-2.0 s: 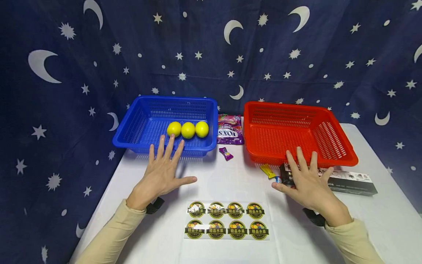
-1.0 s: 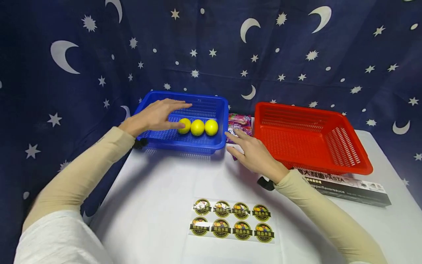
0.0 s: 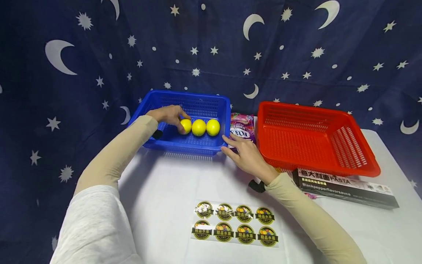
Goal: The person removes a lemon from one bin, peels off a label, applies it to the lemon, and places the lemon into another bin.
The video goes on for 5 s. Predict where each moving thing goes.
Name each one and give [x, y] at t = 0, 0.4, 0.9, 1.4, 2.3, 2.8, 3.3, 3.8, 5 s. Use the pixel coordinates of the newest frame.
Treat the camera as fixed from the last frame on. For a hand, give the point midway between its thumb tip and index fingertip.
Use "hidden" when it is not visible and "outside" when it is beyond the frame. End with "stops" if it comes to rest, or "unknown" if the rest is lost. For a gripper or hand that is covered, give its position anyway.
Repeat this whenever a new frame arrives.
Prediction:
yellow lemon: [185, 126] [186, 111] [227, 171] [238, 174] [242, 173] [242, 173] [242, 172] [241, 174] [242, 176]
round black and gold sticker: [204, 210] [204, 210] [204, 210] [204, 210] [204, 210] [212, 205] [232, 172] [241, 168] [242, 169]
left hand: [189, 126] [191, 112] [229, 170] [242, 175] [207, 205] [210, 207] [232, 172] [240, 166] [242, 169]

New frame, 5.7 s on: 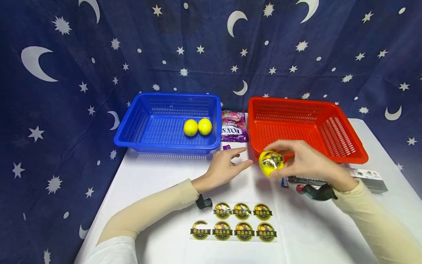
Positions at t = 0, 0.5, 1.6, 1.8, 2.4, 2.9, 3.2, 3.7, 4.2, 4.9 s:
yellow lemon: [270, 163] [266, 127] [266, 132] stops
yellow lemon: [191, 128] [191, 128] [191, 128] [191, 128] [191, 128] [192, 128] [188, 125] [201, 142] [228, 175] [230, 177]
round black and gold sticker: [272, 160] [265, 122] [266, 127] stops
left hand: [251, 155] [260, 146] [251, 140] [218, 116] [195, 119] [196, 127] [192, 123] [205, 143] [232, 177] [233, 176]
right hand: [267, 163] [265, 125] [263, 121] [240, 128] [213, 140] unknown

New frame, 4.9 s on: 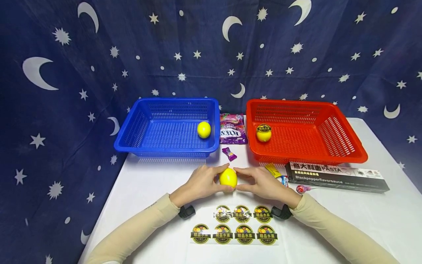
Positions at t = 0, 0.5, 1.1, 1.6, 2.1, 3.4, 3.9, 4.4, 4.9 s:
yellow lemon: [228, 178] [234, 180] [234, 180] [234, 180] [232, 181] [233, 181] [260, 183] [286, 127] [282, 136]
round black and gold sticker: [222, 214] [222, 214] [225, 217] [230, 175] [232, 176] [233, 176] [260, 180] [287, 123] [281, 132]
left hand: [232, 178] [225, 208] [226, 214] [231, 173] [233, 172] [230, 176] [242, 167] [258, 146] [258, 147]
right hand: [237, 180] [252, 212] [252, 217] [241, 183] [233, 179] [233, 179] [259, 181] [286, 128] [282, 136]

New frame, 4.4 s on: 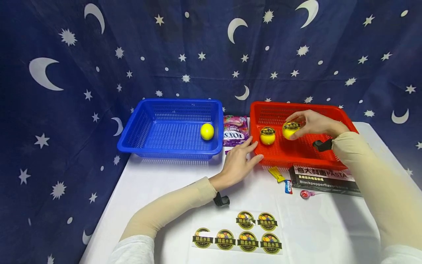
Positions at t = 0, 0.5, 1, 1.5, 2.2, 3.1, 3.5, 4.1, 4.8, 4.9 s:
yellow lemon: [291, 131] [286, 139] stops
yellow lemon: [207, 132] [207, 132] [207, 132] [207, 132] [208, 132] [206, 130] [203, 128] [230, 183] [233, 181] [233, 182]
round black and gold sticker: [291, 126] [286, 135] stops
left hand: [262, 149] [262, 150] [260, 150] [210, 115] [211, 129] [210, 129] [208, 129] [235, 185] [238, 181] [237, 181]
right hand: [290, 131] [287, 139] [288, 129] [240, 142] [215, 146] [218, 148] [234, 164] [240, 182] [240, 180] [244, 181]

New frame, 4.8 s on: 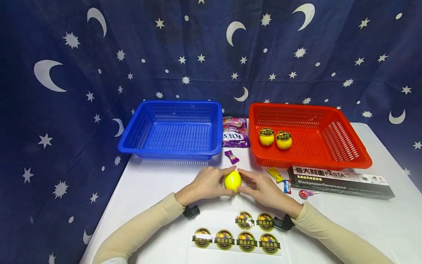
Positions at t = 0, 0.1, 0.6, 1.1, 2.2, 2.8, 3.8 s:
round black and gold sticker: [245, 220] [245, 220] [245, 220] [247, 222] [238, 176] [236, 177] [240, 181]
left hand: [237, 181] [236, 181] [245, 220] [244, 222] [238, 173] stops
right hand: [239, 180] [243, 181] [261, 224] [262, 231] [241, 177] [239, 178] [235, 183]

